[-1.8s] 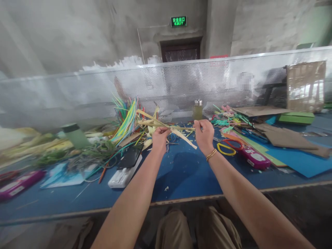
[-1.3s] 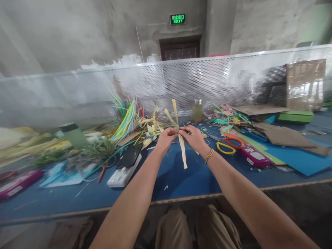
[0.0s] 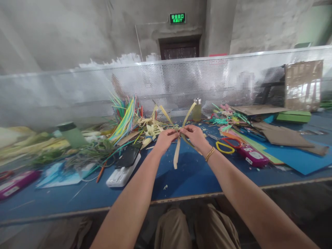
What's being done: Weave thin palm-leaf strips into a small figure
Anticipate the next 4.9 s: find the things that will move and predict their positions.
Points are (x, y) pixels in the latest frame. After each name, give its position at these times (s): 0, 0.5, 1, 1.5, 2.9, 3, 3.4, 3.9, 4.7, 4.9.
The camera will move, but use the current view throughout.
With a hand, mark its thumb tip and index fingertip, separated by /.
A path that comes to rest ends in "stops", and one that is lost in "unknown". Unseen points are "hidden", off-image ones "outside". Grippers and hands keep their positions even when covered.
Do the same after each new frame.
left hand: (182, 134)/(181, 135) (183, 134)/(180, 138) (176, 128)/(174, 132) (178, 130)/(176, 134) (178, 133)/(176, 131) (178, 135)/(176, 131) (178, 136)/(174, 134) (176, 134)/(173, 133) (178, 134)/(179, 136) (178, 134)/(181, 134)
right hand: (180, 130)/(181, 133) (181, 131)/(182, 134) (178, 132)/(180, 140) (176, 134)/(176, 140) (179, 136)/(180, 141) (179, 136)/(179, 139) (180, 137)/(179, 140) (178, 139)/(178, 140) (181, 135)/(180, 136) (180, 135)/(181, 135)

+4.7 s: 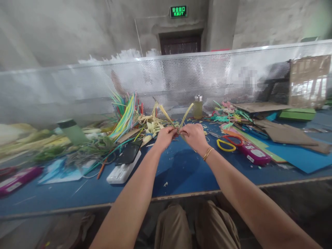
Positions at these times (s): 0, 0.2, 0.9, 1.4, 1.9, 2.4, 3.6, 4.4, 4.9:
left hand: (178, 131)/(179, 134) (178, 131)/(181, 131) (182, 135)/(181, 128) (182, 135)/(184, 129) (182, 135)/(181, 128) (181, 133)/(180, 127) (181, 131)/(179, 126) (182, 132)/(180, 131) (181, 133)/(180, 131)

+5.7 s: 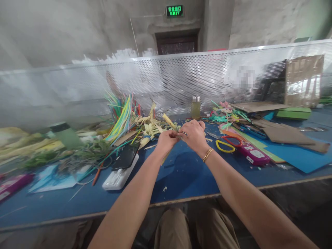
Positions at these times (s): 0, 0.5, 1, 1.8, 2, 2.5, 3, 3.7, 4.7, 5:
left hand: (181, 140)/(179, 139) (175, 131)/(169, 132) (174, 131)/(170, 129) (177, 134)/(175, 133) (176, 134)/(177, 130) (181, 135)/(179, 128) (176, 132)/(174, 130) (175, 132)/(172, 133) (175, 132)/(176, 132) (175, 134)/(177, 134)
right hand: (180, 132)/(181, 136) (179, 130)/(180, 132) (175, 137)/(174, 137) (178, 134)/(180, 136) stops

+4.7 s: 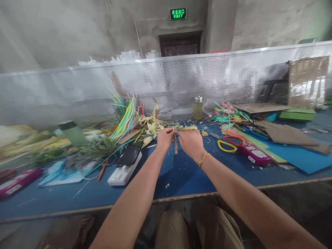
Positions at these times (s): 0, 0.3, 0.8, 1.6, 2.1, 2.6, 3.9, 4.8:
left hand: (178, 131)/(178, 131) (177, 133)/(179, 133) (179, 134)/(183, 133) (179, 133)/(179, 133) (178, 133)/(178, 134) (180, 137)/(178, 136) (177, 135)/(175, 136) (172, 130)/(171, 132)
right hand: (180, 136)/(180, 137) (181, 133)/(181, 135) (183, 133)/(183, 135) (182, 132)/(182, 134) (187, 130)/(186, 129) (192, 123)/(191, 125) (191, 131)/(186, 120) (178, 133)/(178, 134)

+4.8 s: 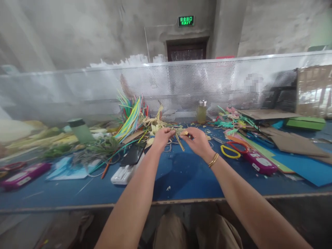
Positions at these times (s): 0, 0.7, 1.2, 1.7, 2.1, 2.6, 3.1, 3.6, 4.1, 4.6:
pale yellow woven palm-leaf strips: (178, 132) (186, 136) (185, 134) (186, 134) (184, 136) stops
left hand: (176, 132)/(175, 135) (185, 143)/(187, 142) (185, 140)/(184, 138) (183, 138)/(183, 138) (181, 137)/(181, 137) (177, 138)/(179, 139) (178, 138)/(180, 138) stops
right hand: (182, 136)/(181, 137) (192, 127)/(194, 129) (190, 128)/(192, 123) (193, 124)/(189, 127) (191, 127)/(186, 129) (184, 136)/(183, 139) (185, 139)/(186, 144) (184, 139)/(185, 144) (184, 138)/(185, 144) (184, 138)/(185, 140)

